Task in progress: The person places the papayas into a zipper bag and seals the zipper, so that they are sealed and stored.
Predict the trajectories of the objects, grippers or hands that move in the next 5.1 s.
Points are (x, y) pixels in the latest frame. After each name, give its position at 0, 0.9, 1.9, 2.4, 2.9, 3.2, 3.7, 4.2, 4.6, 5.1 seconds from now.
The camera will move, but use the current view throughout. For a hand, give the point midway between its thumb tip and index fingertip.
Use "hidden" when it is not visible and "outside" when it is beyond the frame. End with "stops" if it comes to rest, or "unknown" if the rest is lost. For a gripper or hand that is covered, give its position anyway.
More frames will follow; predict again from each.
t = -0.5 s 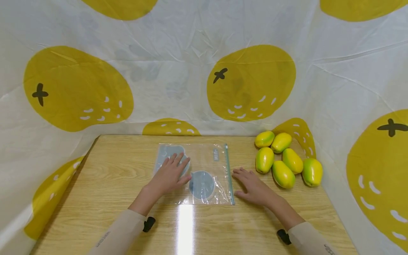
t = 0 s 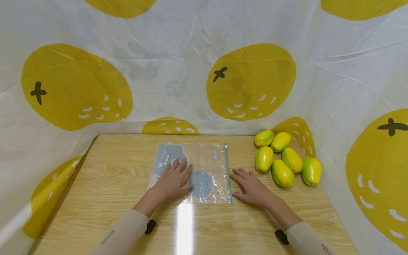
left hand: (196, 175) (197, 178) (198, 179) (206, 179) (221, 178) (225, 177) (227, 178) (225, 178) (223, 177) (221, 177)
right hand: (236, 185) (232, 186) (227, 187) (225, 187) stops

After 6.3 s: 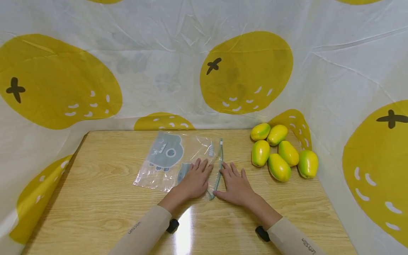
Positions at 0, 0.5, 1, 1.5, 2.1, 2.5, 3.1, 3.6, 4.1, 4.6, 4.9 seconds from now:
left hand: (214, 172) (209, 171) (204, 172) (202, 172) (208, 173) (212, 173) stops

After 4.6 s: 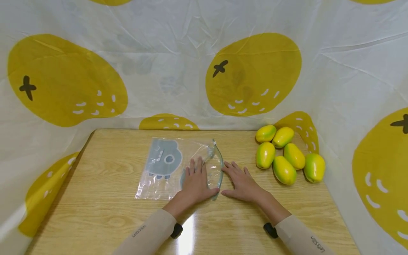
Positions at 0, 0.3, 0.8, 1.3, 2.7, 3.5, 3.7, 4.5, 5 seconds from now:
yellow-green papaya: (265, 156) (265, 156) (265, 156) (264, 156) (253, 154) (231, 160) (227, 162) (218, 160) (214, 158)

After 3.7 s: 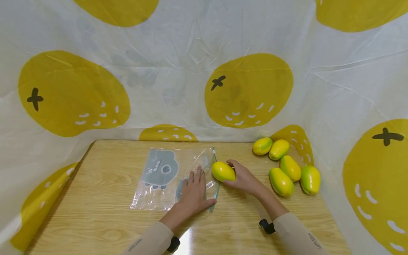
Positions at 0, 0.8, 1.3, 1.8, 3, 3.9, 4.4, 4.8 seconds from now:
clear zipper bag with blue print: (177, 178) (177, 178) (176, 177) (177, 175) (174, 171) (175, 170) stops
yellow-green papaya: (224, 172) (217, 171) (212, 169) (206, 167) (195, 158) stops
yellow-green papaya: (281, 182) (281, 182) (281, 182) (281, 182) (281, 182) (276, 183) (271, 185) (259, 175)
left hand: (214, 187) (213, 186) (212, 185) (211, 183) (207, 181) (208, 179) stops
right hand: (229, 172) (225, 169) (220, 169) (216, 169) (244, 164) (278, 176) (271, 176) (265, 166)

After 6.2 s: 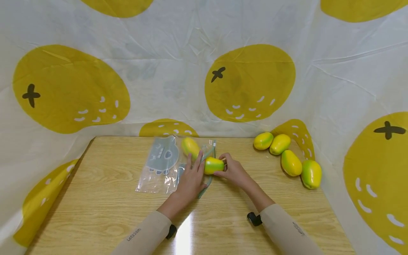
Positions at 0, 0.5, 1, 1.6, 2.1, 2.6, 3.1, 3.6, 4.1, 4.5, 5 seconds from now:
yellow-green papaya: (211, 166) (205, 165) (200, 164) stops
yellow-green papaya: (291, 163) (291, 163) (291, 163) (291, 163) (291, 163) (291, 163) (291, 163) (289, 165) (283, 170) (262, 172) (244, 170)
right hand: (221, 167) (215, 166) (212, 166) (223, 165) (264, 160) (296, 151) (291, 151) (290, 155) (285, 159) (268, 162) (253, 160)

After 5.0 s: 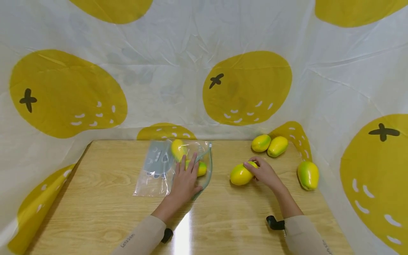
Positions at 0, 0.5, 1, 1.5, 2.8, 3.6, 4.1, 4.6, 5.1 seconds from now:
clear zipper bag with blue print: (174, 169) (175, 169) (173, 168) (173, 168) (170, 167) (169, 168) (168, 168) stops
yellow-green papaya: (243, 174) (229, 162) (217, 161) (215, 163) (196, 166) (192, 164) stops
right hand: (251, 163) (238, 159) (228, 161) (225, 164) (208, 167) (205, 168) (235, 166) (298, 155) (310, 170)

